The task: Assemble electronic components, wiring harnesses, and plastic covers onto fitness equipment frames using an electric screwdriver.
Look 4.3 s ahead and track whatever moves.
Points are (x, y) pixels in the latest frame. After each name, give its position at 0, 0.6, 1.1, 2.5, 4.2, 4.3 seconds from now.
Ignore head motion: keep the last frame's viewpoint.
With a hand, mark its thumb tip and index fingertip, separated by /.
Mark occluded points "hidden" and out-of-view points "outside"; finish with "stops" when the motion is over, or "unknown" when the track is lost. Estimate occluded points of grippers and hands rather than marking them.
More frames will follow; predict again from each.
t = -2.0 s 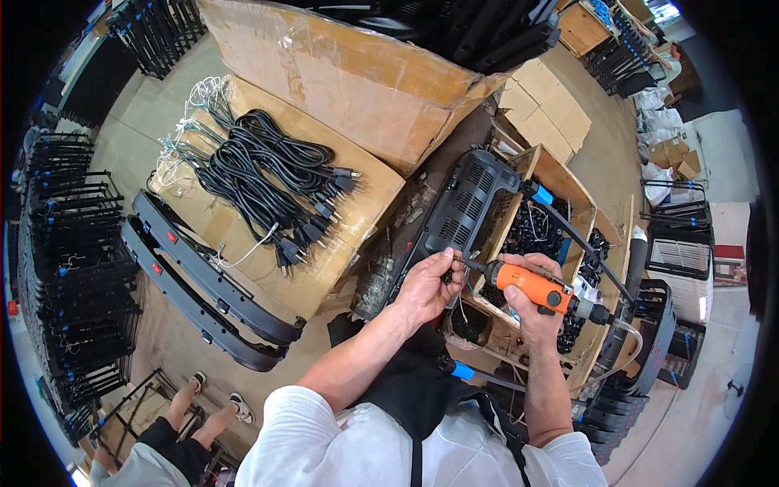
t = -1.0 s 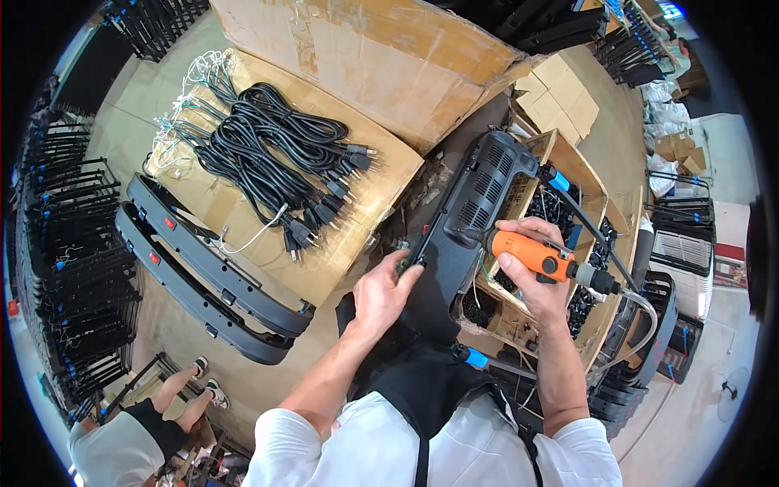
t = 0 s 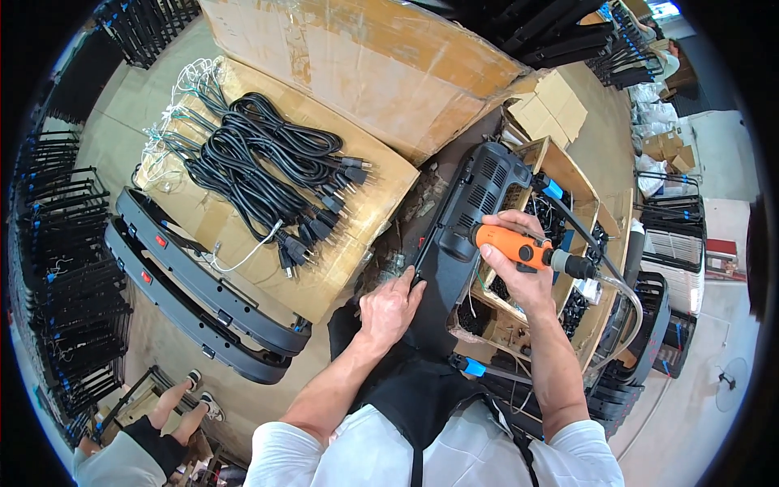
orange power screwdriver: (516, 247) (514, 245) (504, 243) (523, 261) (491, 404) (494, 406)
left hand: (423, 286)/(411, 270) (422, 289)/(403, 280) (419, 290)/(401, 283) (408, 288)/(401, 288) (433, 335)/(441, 342) (435, 336)/(443, 343)
right hand: (484, 249)/(501, 217) (483, 248)/(497, 216) (472, 246)/(486, 214) (491, 266)/(507, 230) (472, 403)/(492, 384) (472, 404)/(493, 385)

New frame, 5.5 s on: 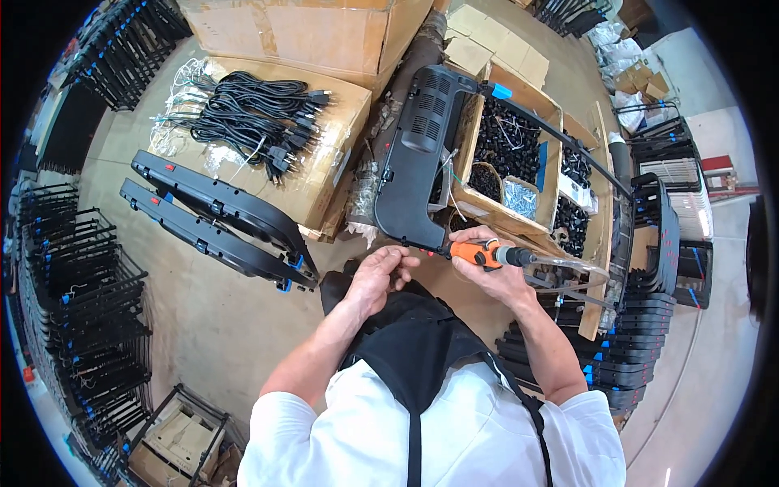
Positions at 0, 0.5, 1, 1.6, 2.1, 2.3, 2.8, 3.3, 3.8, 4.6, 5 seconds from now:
orange power screwdriver: (478, 254) (476, 252) (478, 265) (450, 248) (443, 244) (443, 244) (461, 235) (459, 214) (438, 197) (415, 189) (475, 158)
handful of small black screws: hidden hidden (417, 267) (411, 263) (403, 262) (399, 262) (390, 261) (396, 233) (405, 241) hidden hidden
left hand: (398, 250)/(408, 252) (418, 248)/(426, 257) (413, 242)/(422, 248) (407, 241)/(417, 246) (410, 259)/(420, 259) (408, 258)/(417, 257) (388, 228)/(397, 240) (391, 206)/(402, 210) (394, 213)/(412, 218) (383, 220)/(393, 224) (397, 167)/(410, 178)
right hand: (457, 262)/(457, 241) (455, 262)/(456, 236) (453, 274)/(460, 242) (427, 255)/(429, 227) (423, 254)/(420, 229) (422, 254)/(420, 229) (431, 246)/(435, 213) (430, 224)/(438, 190) (411, 206)/(417, 175) (394, 204)/(394, 179) (448, 170)/(454, 134)

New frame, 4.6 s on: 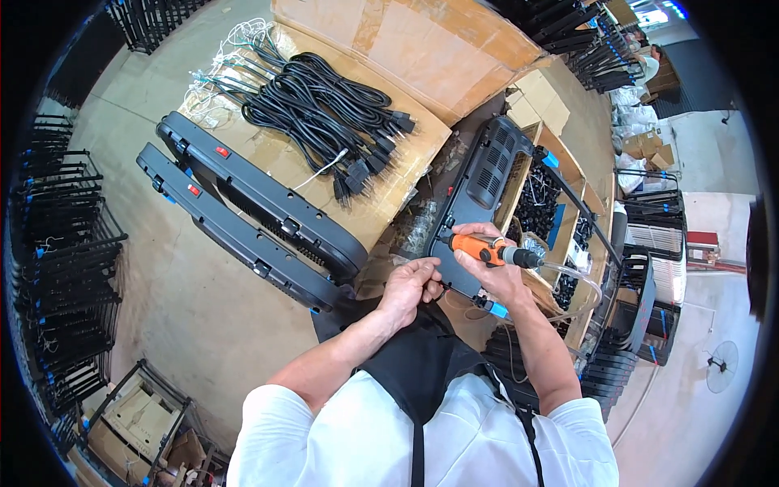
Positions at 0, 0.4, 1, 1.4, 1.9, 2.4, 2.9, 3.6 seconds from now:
orange power screwdriver: (481, 248) (546, 243) (594, 194) (583, 149) (569, 142) (567, 142) (582, 145) (556, 121)
left hand: (432, 262)/(439, 267) (457, 214)/(465, 228) (531, 176)/(538, 181) (520, 174)/(531, 182) (536, 187)/(538, 193) (523, 166)/(527, 175) (511, 142)/(522, 144) (524, 164)/(533, 167)
right hand: (458, 257)/(462, 233) (523, 247)/(533, 215) (580, 193)/(583, 174) (571, 148)/(573, 134) (555, 146)/(556, 136) (555, 145)/(555, 132) (569, 146)/(568, 129) (541, 124)/(542, 110)

